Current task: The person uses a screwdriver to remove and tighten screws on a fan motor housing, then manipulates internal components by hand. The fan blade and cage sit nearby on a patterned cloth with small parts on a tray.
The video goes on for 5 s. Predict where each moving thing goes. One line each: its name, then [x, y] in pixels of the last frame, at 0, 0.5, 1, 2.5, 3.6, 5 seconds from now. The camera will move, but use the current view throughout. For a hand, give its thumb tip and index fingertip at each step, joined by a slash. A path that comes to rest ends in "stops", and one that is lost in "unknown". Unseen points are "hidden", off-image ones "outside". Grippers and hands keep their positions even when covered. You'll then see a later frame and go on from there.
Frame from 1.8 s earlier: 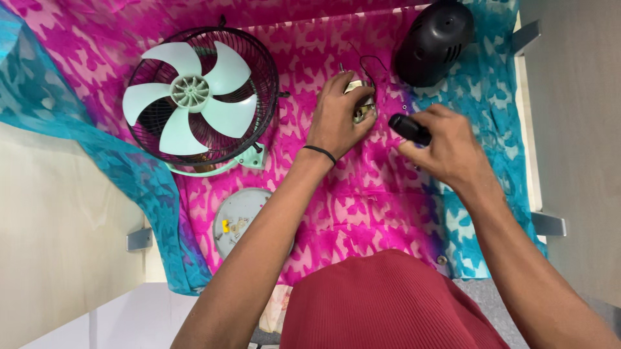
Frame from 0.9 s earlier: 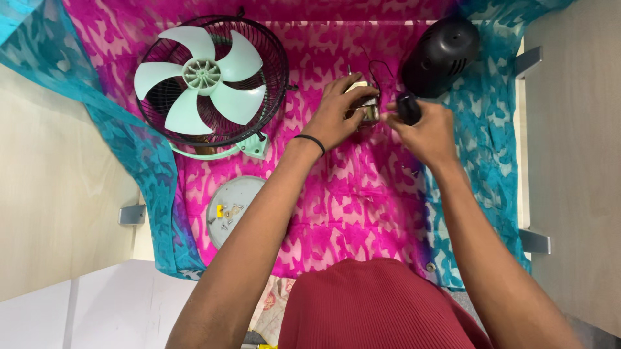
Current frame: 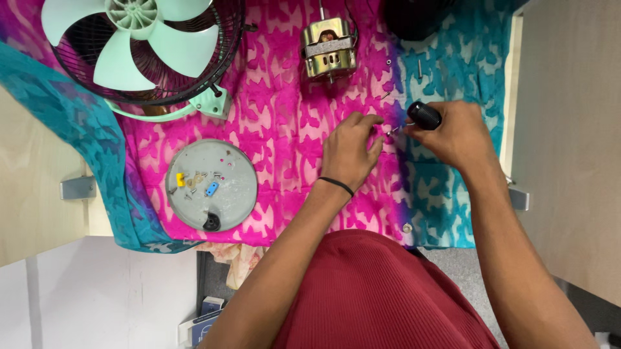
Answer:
black-handled screwdriver: [426, 117] [428, 35] [345, 45] [385, 49] [411, 132] [414, 124]
metal fan motor with wires: [329, 49] [329, 49] [308, 53] [324, 70] [310, 62] [310, 62]
left hand: [377, 139]/[378, 122] [377, 137]/[378, 130] [374, 139]/[373, 132] [356, 155]/[358, 136] [390, 138]/[391, 127] [383, 129]/[387, 117]
right hand: [407, 131]/[414, 117] [393, 61]/[399, 33] [336, 87]/[325, 16] [335, 65]/[395, 24] [400, 130]/[410, 125] [398, 123]/[411, 120]

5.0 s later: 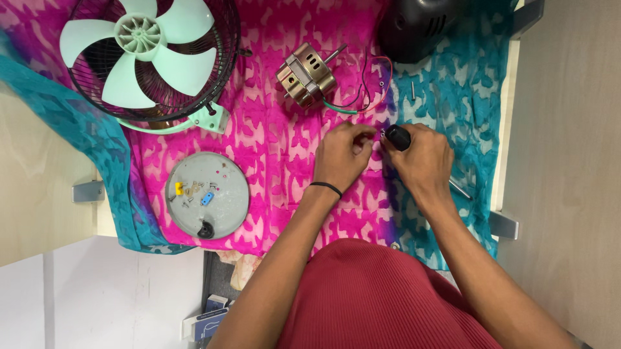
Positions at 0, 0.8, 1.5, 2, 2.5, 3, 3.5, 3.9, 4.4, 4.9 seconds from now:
black-handled screwdriver: [399, 139] [386, 126] [393, 125] [398, 120] [403, 129] [421, 126] [319, 44] [316, 62] [320, 76] [326, 80]
metal fan motor with wires: [306, 75] [306, 75] [306, 75] [306, 75] [306, 75] [306, 75] [281, 86] [299, 89] [300, 97] [304, 96]
left hand: [370, 142]/[374, 131] [367, 137]/[367, 128] [372, 137]/[368, 130] [373, 134]/[369, 127] [379, 138]/[380, 130] [382, 139]/[379, 132] [240, 86]/[234, 82] [275, 75]/[275, 73] [284, 81]/[283, 79] [288, 82]/[284, 83]
right hand: [384, 137]/[397, 135] [377, 129]/[385, 128] [379, 131]/[389, 131] [381, 130]/[387, 131] [386, 132]/[399, 128] [396, 129]/[411, 130] [309, 63]/[321, 59] [305, 75]/[307, 61] [302, 81]/[314, 70] [307, 87]/[311, 68]

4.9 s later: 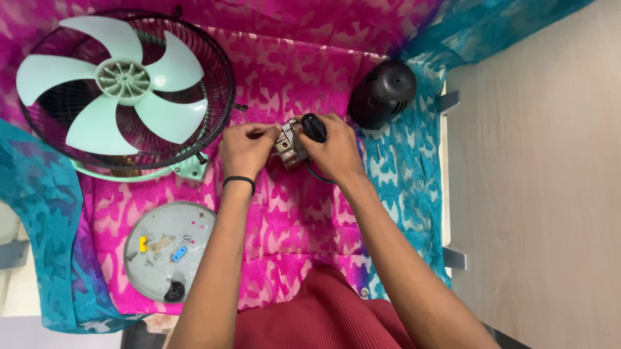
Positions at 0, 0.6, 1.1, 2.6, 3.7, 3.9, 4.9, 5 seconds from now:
black-handled screwdriver: [315, 129] [318, 130] [314, 131] [320, 126] [349, 112] [370, 117] [367, 168] [369, 168]
metal fan motor with wires: [293, 142] [295, 142] [297, 139] [295, 140] [304, 132] [303, 132] [300, 128] [299, 126]
left hand: [276, 129]/[269, 129] [276, 125]/[272, 127] [280, 127]/[277, 126] [310, 163]/[279, 126] [327, 142]/[290, 113] [327, 138]/[291, 112] [315, 145]/[305, 108] [314, 146]/[304, 107]
right hand: [299, 133]/[301, 118] [295, 141]/[302, 119] [294, 138]/[308, 123] [294, 139]/[307, 122] [331, 120]/[341, 126] [349, 118]/[368, 117] [381, 192]/[377, 171] [382, 193]/[379, 171]

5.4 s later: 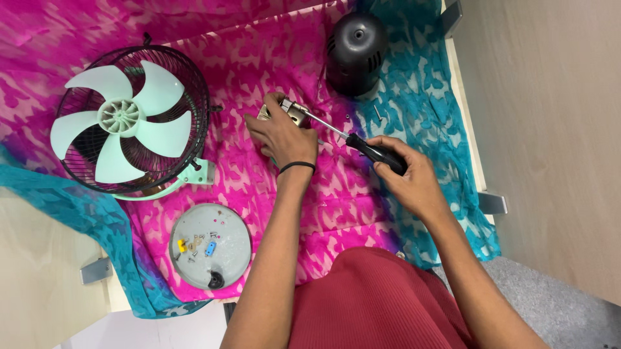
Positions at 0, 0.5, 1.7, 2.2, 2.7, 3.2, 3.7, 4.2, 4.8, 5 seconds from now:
black-handled screwdriver: [357, 142] [354, 141] [349, 136] stops
left hand: [305, 133]/[275, 95] [298, 130]/[277, 93] [294, 129]/[277, 97] [292, 126]/[278, 99] [293, 125]/[279, 98] [293, 128]/[276, 95] [292, 128]/[276, 93] [304, 134]/[270, 90] [305, 128]/[271, 92] [307, 126]/[271, 92]
right hand: [375, 167]/[370, 144] [369, 169]/[364, 145] [388, 140]/[379, 147] [392, 138]/[381, 149] [394, 140]/[394, 138] [391, 139]/[386, 138] [380, 149]/[381, 129] [376, 151]/[376, 132] [378, 152]/[387, 130] [382, 154]/[389, 137]

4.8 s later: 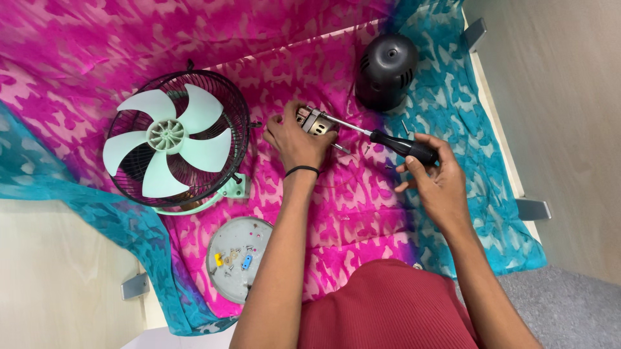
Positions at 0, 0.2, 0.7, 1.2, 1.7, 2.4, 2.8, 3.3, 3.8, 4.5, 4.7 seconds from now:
black-handled screwdriver: [378, 138] [378, 139] [382, 138] [374, 146] [379, 144] [371, 158] [374, 151] [379, 141] [376, 143] [373, 138] [376, 133]
left hand: [334, 137]/[301, 105] [335, 136]/[301, 105] [332, 129]/[308, 103] [332, 127]/[305, 102] [329, 128]/[305, 103] [327, 132]/[303, 98] [327, 132]/[304, 97] [327, 131]/[302, 99] stops
right hand: [409, 158]/[417, 135] [413, 159]/[419, 143] [414, 160]/[419, 144] [391, 177]/[390, 150] [399, 172]/[394, 146] [389, 188]/[387, 161] [395, 182]/[394, 158] [402, 163]/[406, 137] [422, 151]/[412, 156] [426, 142]/[414, 144] [415, 157]/[422, 134]

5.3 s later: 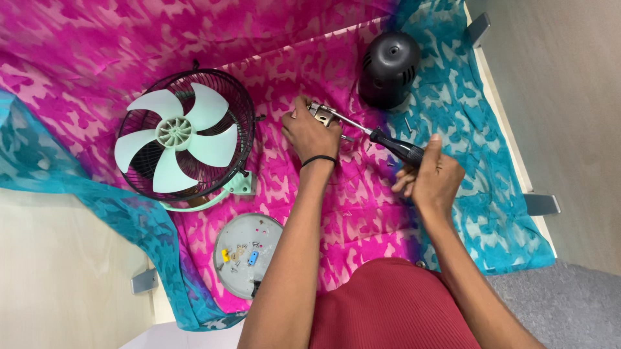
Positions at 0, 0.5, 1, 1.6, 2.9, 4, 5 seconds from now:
black-handled screwdriver: [377, 137] [386, 122] [385, 126] [384, 123] [385, 120] [386, 118] [385, 110]
right hand: [433, 142]/[409, 162] [428, 124]/[433, 119] [424, 141]/[424, 123] [426, 128]/[429, 119] [432, 131]/[436, 109] [445, 111]/[440, 98] [442, 103]/[440, 88]

